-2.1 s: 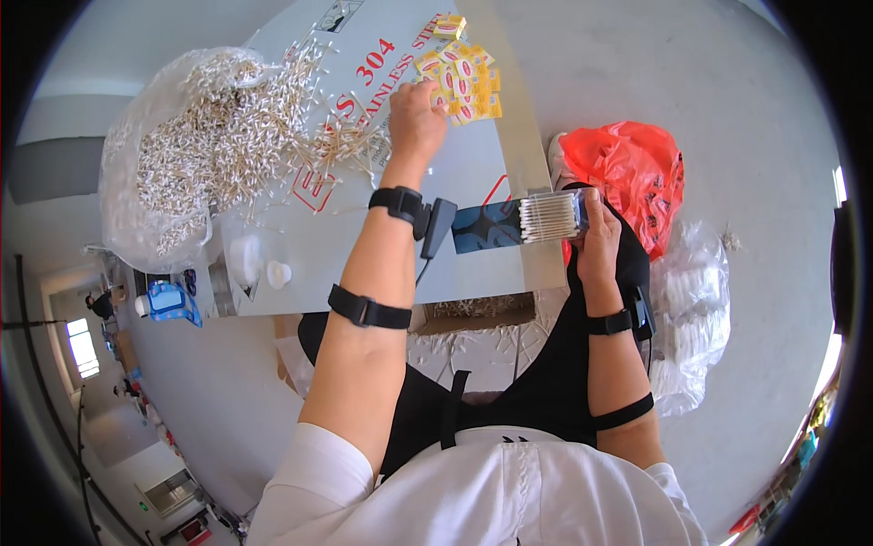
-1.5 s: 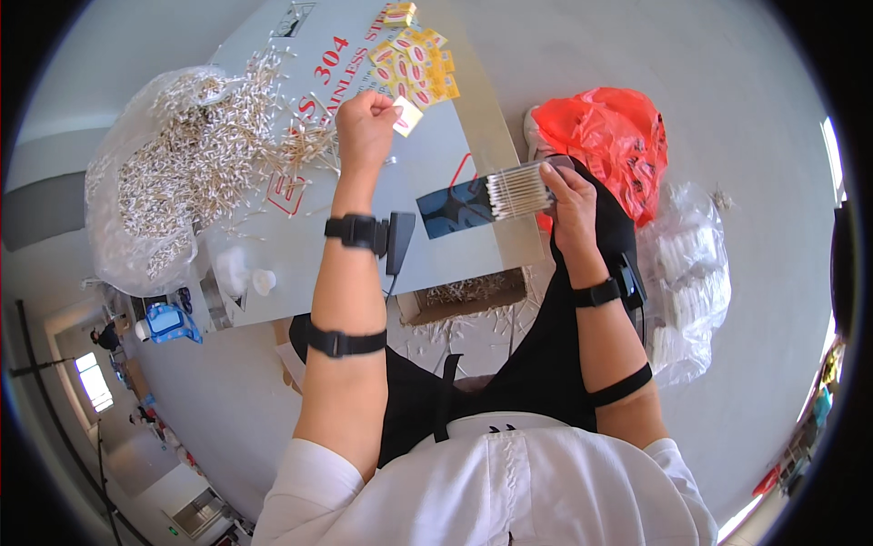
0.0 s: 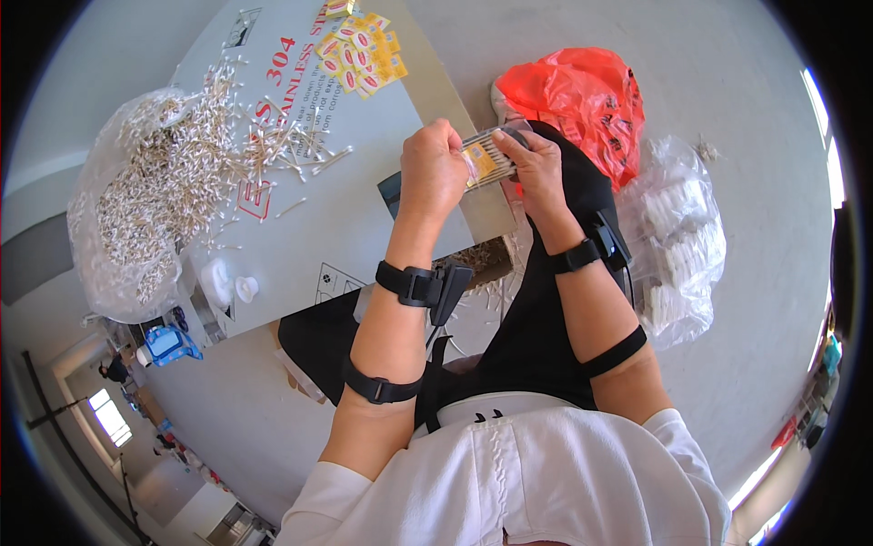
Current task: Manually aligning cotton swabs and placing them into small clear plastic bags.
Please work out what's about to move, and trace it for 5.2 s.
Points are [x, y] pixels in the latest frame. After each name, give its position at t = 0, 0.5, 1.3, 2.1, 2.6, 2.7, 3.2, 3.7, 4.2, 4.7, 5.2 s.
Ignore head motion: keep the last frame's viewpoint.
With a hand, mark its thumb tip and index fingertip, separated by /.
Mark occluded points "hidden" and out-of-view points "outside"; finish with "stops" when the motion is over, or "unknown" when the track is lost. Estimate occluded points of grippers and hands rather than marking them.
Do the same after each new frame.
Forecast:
row of cotton swabs: [486, 157] [482, 158] [468, 166] stops
bunch of loose cotton swabs: hidden hidden hidden hidden hidden hidden [291, 142] [308, 180] [314, 175] [314, 175] [330, 185]
left hand: [451, 154]/[454, 148] [449, 156]/[447, 145] [444, 329]/[450, 327] [484, 382]/[497, 374] [486, 323]/[484, 304] [478, 300]/[474, 281] [281, 167]/[260, 148] [307, 175]/[279, 161] [335, 231]/[307, 214] [332, 228]/[323, 227] [339, 207]/[325, 203]
right hand: [494, 134]/[491, 140] [496, 130]/[494, 141] [603, 318]/[602, 312] [616, 344]/[615, 337] [620, 235]/[620, 248] [648, 185]/[648, 202] [434, 232]/[441, 244] [394, 234]/[404, 237] [377, 279]/[360, 256] [359, 144]/[354, 129] [354, 178]/[356, 178]

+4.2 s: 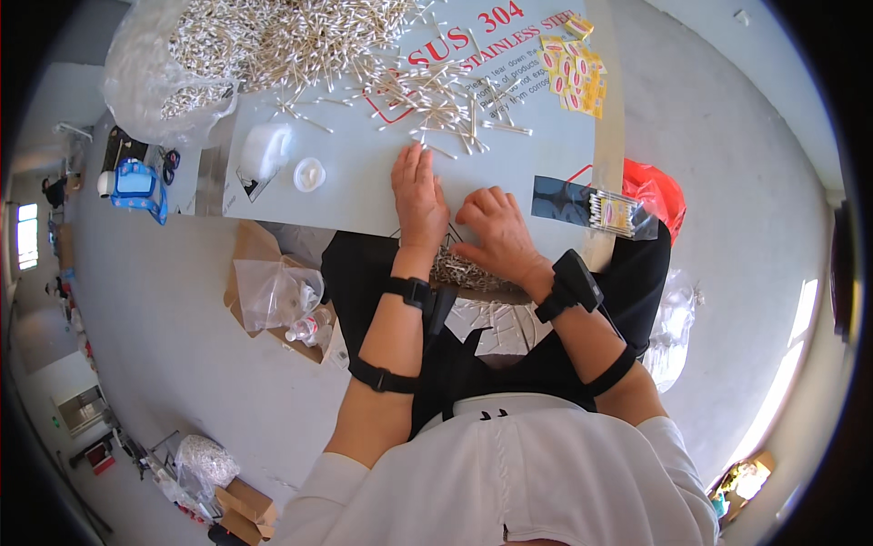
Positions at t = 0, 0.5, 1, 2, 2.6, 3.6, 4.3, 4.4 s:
bunch of loose cotton swabs: [457, 120] [457, 120] [468, 141] [470, 158] [468, 155] [484, 156] [477, 170] [476, 170]
left hand: [436, 181]/[429, 149] [436, 177]/[435, 171] [462, 165]/[457, 152] [421, 128]/[417, 123] [471, 167]/[451, 130] [455, 155]/[455, 146] [462, 206]/[461, 202] [461, 205]/[459, 202]
right hand: [460, 249]/[465, 219] [514, 129]/[521, 116] [494, 152]/[495, 153] [492, 129]/[496, 127] [475, 136]/[490, 131] [521, 143]/[517, 130] [526, 206]/[517, 191] [528, 209]/[519, 195]

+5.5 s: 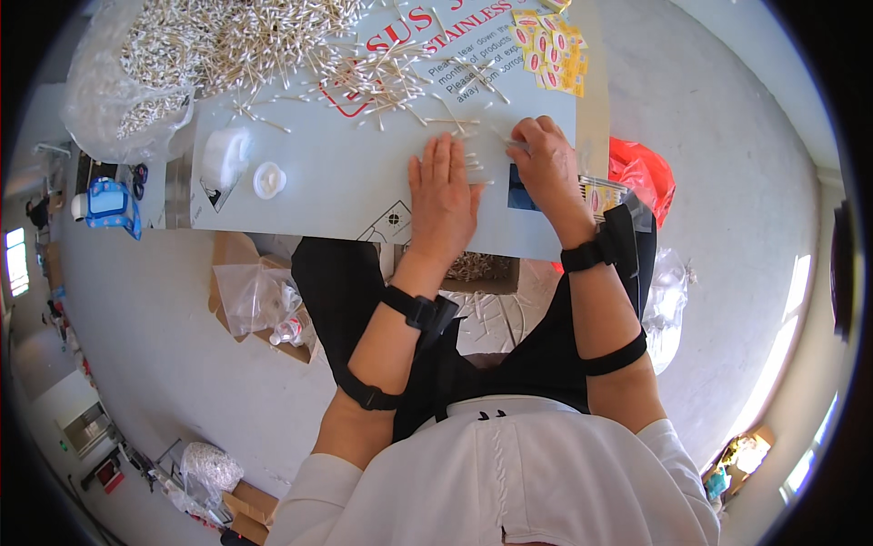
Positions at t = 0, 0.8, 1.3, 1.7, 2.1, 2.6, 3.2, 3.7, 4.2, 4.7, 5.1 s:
bunch of loose cotton swabs: [464, 161] [464, 173] [466, 178] [469, 176] [469, 189] [469, 187] [466, 182] [469, 180] [522, 175] [528, 170] [514, 166]
left hand: [471, 186]/[454, 144] [426, 126]/[431, 113] [439, 101]/[440, 98] [452, 208]/[449, 206] [439, 154]/[433, 156] [436, 168]/[439, 163] [347, 171]/[346, 169] [420, 294]/[418, 299] [424, 269]/[426, 273] [451, 242]/[454, 246] [481, 259]/[479, 260]
right hand: [511, 147]/[518, 137] [499, 161]/[500, 153] [486, 186]/[483, 172] [488, 181]/[480, 161] [489, 189]/[492, 185] [489, 190]/[491, 185] [490, 185]/[490, 179] [496, 183]/[498, 175] [533, 183]/[534, 180] [536, 178]/[541, 176] [524, 173]/[527, 170]

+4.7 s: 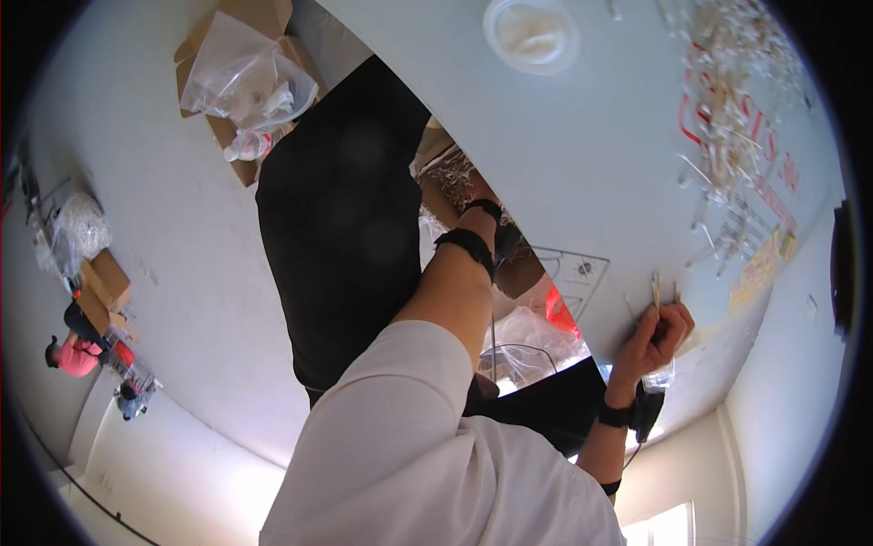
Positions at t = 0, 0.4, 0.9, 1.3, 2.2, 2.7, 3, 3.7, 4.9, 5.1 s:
bunch of loose cotton swabs: [656, 292] [654, 278] [639, 267] [631, 259] [643, 265] [642, 274] [647, 276] [649, 272] [647, 278] [653, 287]
left hand: [489, 187]/[486, 191] [511, 244]/[506, 240] [642, 213]/[644, 218] [608, 258]/[657, 240] [651, 237]/[662, 245] [646, 248]/[667, 255] [645, 239]/[686, 241] [641, 265]/[676, 248] [634, 279]/[682, 255] [657, 284]/[699, 248]
right hand: [654, 308]/[658, 310] [652, 290]/[657, 294] [643, 288]/[659, 286] [673, 264]/[675, 266] [726, 224]/[743, 229] [687, 234]/[689, 235] [699, 225]/[704, 220] [699, 292]/[711, 277] [618, 301]/[630, 308] [637, 306]/[656, 307]

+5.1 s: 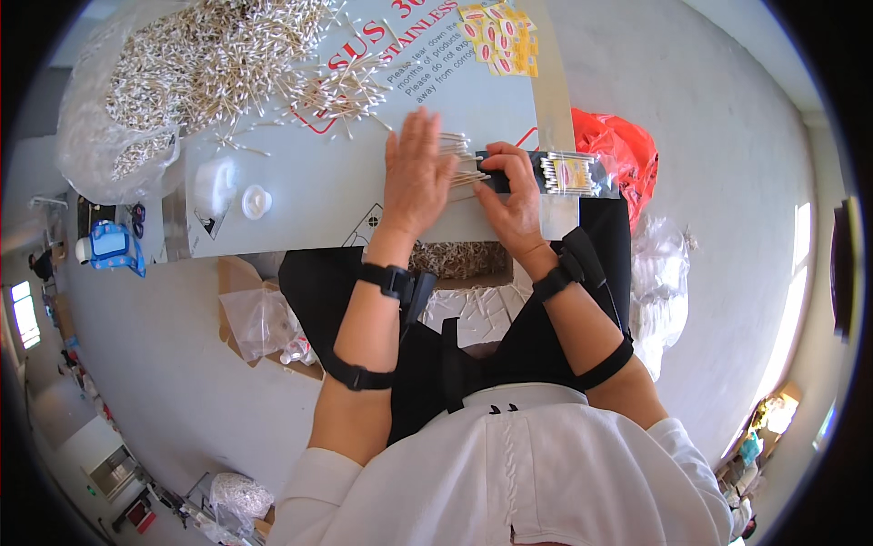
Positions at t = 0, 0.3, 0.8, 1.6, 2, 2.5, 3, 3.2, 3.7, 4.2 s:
left hand: [458, 160]/[437, 115] [423, 138]/[398, 110] [422, 126]/[400, 102] [450, 196]/[448, 186] [450, 192]/[448, 184] [448, 197]/[443, 192] [447, 197]/[443, 193] [449, 197]/[445, 191] [493, 217]/[480, 156] [455, 185]/[456, 177]
right hand: [480, 182]/[484, 164] [493, 151]/[491, 126] [494, 119]/[479, 103] [518, 139]/[502, 125] [489, 165]/[489, 157] [487, 173]/[491, 169] [470, 176]/[476, 173] [469, 159]/[471, 160] [512, 151]/[508, 138] [499, 172]/[496, 159]

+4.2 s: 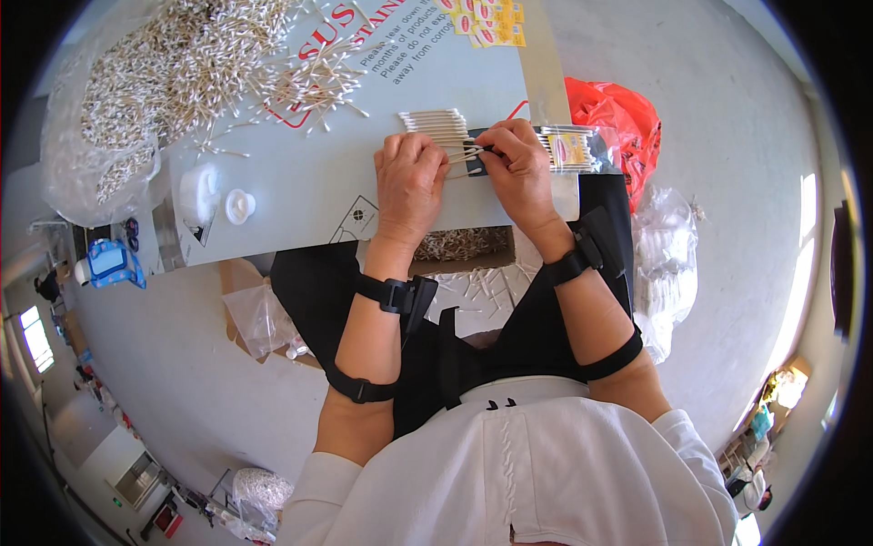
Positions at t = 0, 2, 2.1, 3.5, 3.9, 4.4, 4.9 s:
bunch of loose cotton swabs: [439, 139] [450, 148] [450, 148] [449, 143] [448, 144] [452, 145] [481, 152]
left hand: [443, 169]/[443, 161] [485, 201]/[444, 139] [485, 199]/[444, 138] [463, 214]/[463, 213] [481, 198]/[464, 137] [415, 126]/[390, 94] [446, 117]/[441, 94]
right hand: [489, 153]/[484, 139] [520, 119]/[499, 101] [519, 119]/[498, 102] [522, 121]/[500, 107] [520, 120]/[498, 108] [506, 108]/[488, 89] [519, 117]/[501, 99]

